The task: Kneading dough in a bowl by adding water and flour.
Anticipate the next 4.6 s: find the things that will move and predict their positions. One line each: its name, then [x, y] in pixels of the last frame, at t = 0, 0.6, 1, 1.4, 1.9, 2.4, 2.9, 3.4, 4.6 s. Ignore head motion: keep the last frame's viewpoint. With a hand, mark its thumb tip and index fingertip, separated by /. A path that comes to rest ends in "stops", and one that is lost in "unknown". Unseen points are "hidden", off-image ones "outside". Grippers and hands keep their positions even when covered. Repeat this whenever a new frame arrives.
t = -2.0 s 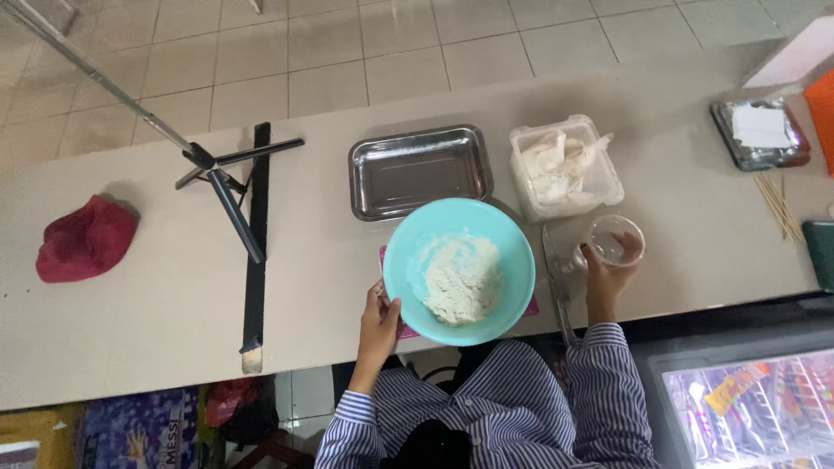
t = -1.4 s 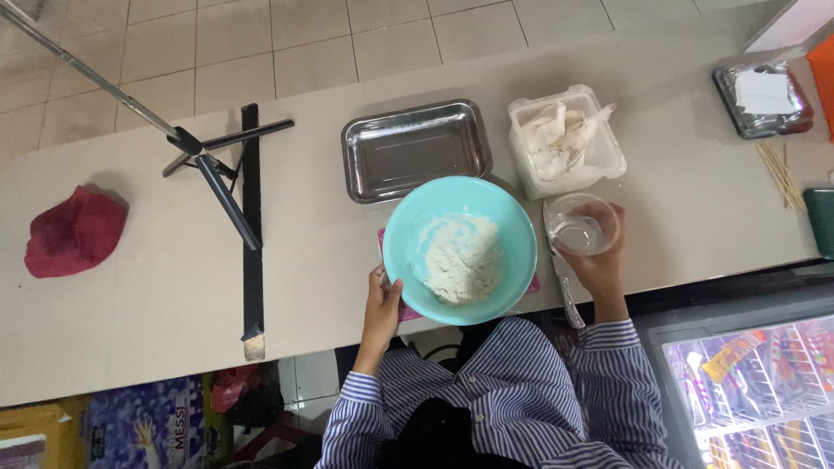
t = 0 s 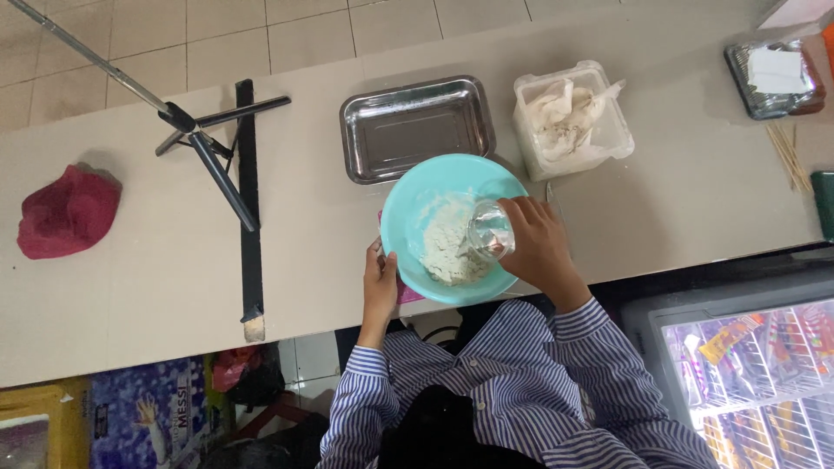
clear plastic cup: [493, 229] [515, 219] [611, 201] [623, 199] stops
left hand: [392, 252]/[386, 237] [393, 252]/[388, 237] [395, 253]/[388, 238] [397, 254]/[393, 241] [397, 254]/[397, 239] [399, 257]/[397, 238] [399, 225]/[380, 200] [392, 226]/[379, 195] [392, 225]/[380, 195]
right hand: [496, 243]/[500, 201] [504, 245]/[524, 196] [576, 210]/[625, 190] [589, 206]/[645, 187] [469, 263]/[460, 242] [457, 264]/[448, 245] [438, 237]/[432, 211] [472, 270]/[473, 255] [469, 270]/[467, 263]

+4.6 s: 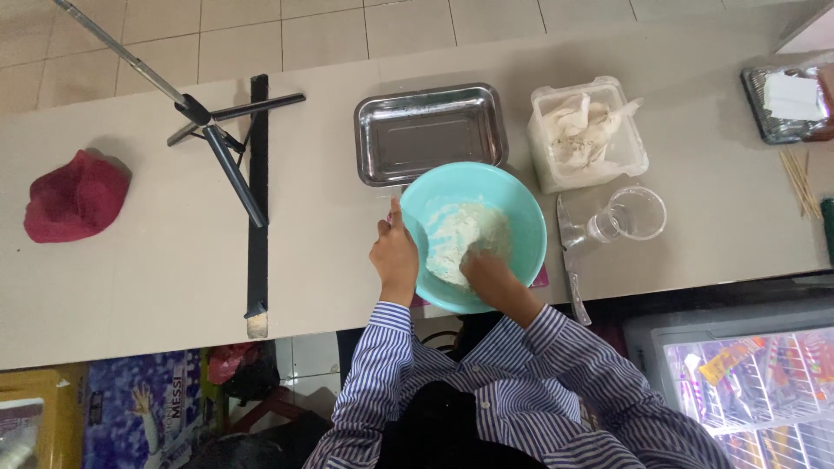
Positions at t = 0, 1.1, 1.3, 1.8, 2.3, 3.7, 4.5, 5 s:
right hand: [475, 276]/[472, 269] [457, 242]/[449, 234] [460, 241]/[457, 218] [455, 246]/[458, 242] [470, 281]/[467, 277] [450, 253]/[441, 248] [459, 236]/[457, 212] [473, 255]/[458, 255]

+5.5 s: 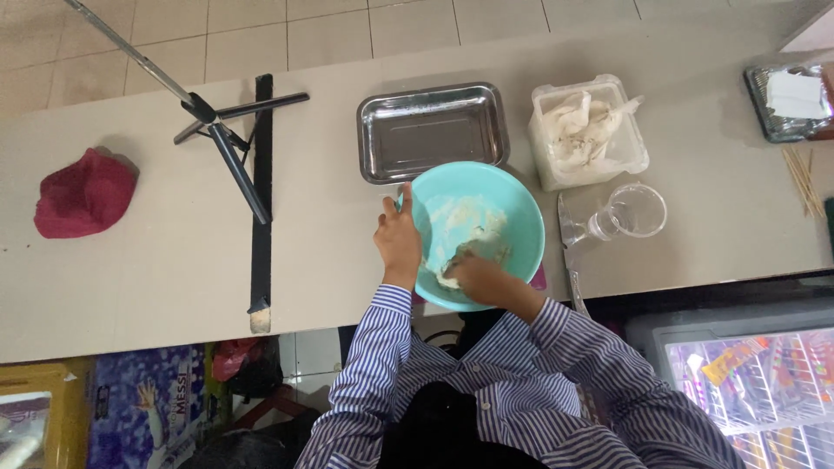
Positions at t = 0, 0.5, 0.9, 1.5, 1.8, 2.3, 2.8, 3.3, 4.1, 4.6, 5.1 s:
white dough: [461, 262] [456, 256] [482, 227] [460, 257] [459, 248] [463, 248] stops
plastic tub with flour bag: [588, 133] [588, 133] [588, 133] [588, 133] [588, 133] [588, 133] [587, 123] [586, 128] [571, 137] stops
left hand: [401, 227]/[403, 185] [402, 222]/[405, 184] [402, 224]/[406, 185] [403, 227]/[404, 182] [403, 227]/[403, 182] [403, 225]/[404, 183] [445, 250]/[445, 239] stops
right hand: [463, 281]/[446, 277] [442, 286]/[434, 280] [478, 237]/[471, 221] [462, 265]/[446, 251] [474, 268]/[453, 259] [462, 268]/[454, 248] [572, 128]/[575, 112] [558, 148]/[556, 139] [537, 170]/[544, 150] [538, 170]/[537, 152] [551, 142]/[549, 128]

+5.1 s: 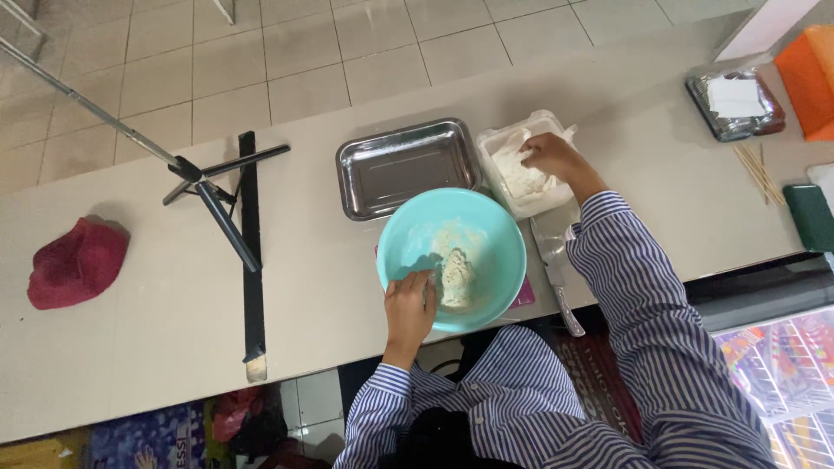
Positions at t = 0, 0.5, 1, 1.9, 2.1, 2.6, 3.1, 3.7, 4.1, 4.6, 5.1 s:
left hand: [430, 282]/[430, 272] [434, 282]/[436, 265] [417, 278]/[419, 252] [426, 284]/[431, 262] [428, 280]/[429, 253] [422, 278]/[423, 252] [420, 281]/[423, 257] [416, 280]/[418, 257] [415, 287]/[420, 255] [411, 284]/[415, 256] [410, 282]/[412, 262]
right hand: [523, 166]/[521, 154] [522, 152]/[516, 142] [461, 253]/[439, 248] [458, 268]/[441, 252] [444, 297]/[428, 266] [462, 259]/[442, 246] [448, 273]/[438, 264] [440, 288]/[438, 276] [440, 273]/[433, 231] [455, 272]/[448, 253] [443, 277]/[425, 264]

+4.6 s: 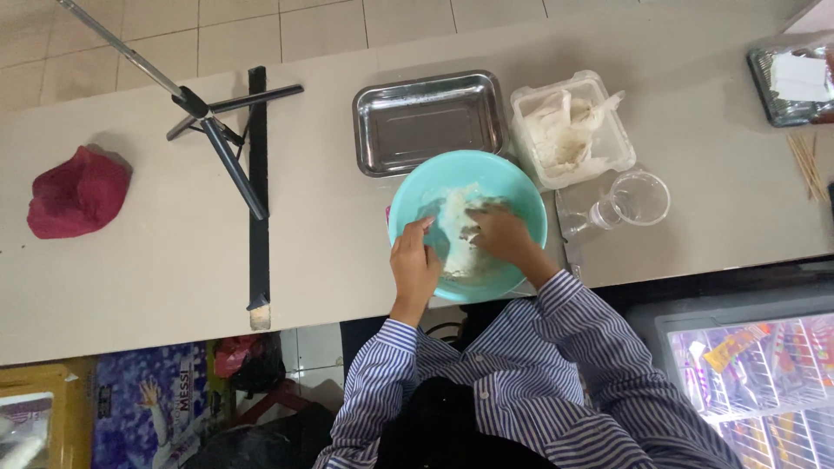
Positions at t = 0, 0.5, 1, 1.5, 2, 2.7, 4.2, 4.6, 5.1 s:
left hand: [425, 248]/[431, 220] [424, 246]/[428, 225] [433, 247]/[438, 239] [433, 249]/[439, 252] [437, 255]/[434, 262] stops
right hand: [469, 240]/[464, 220] [457, 244]/[440, 229] [452, 251]/[443, 235] [445, 245]/[438, 216] [493, 222]/[476, 213] [467, 220]/[457, 205] [474, 236]/[458, 230] [478, 217]/[460, 209] [462, 261]/[456, 261]

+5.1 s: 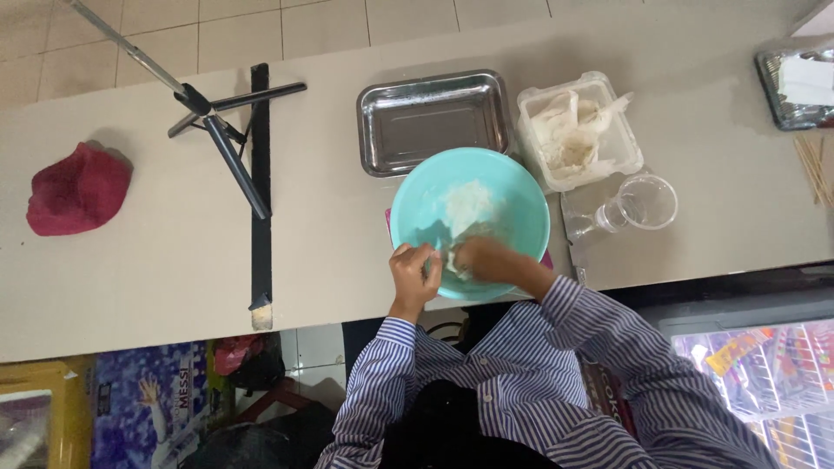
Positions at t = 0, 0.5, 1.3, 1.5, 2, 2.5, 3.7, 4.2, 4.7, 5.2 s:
white dough: [463, 254] [489, 226] [465, 239] [461, 251] [461, 229] [462, 247] [462, 235] [456, 254] [462, 239] [455, 247]
right hand: [465, 263]/[458, 263] [471, 257]/[476, 221] [480, 235]/[464, 200] [469, 248]/[453, 237] [460, 240]/[437, 194] [478, 239]/[460, 241] [464, 221]/[451, 208] [451, 260]/[431, 242] [469, 224]/[457, 214] [460, 257]/[440, 245]

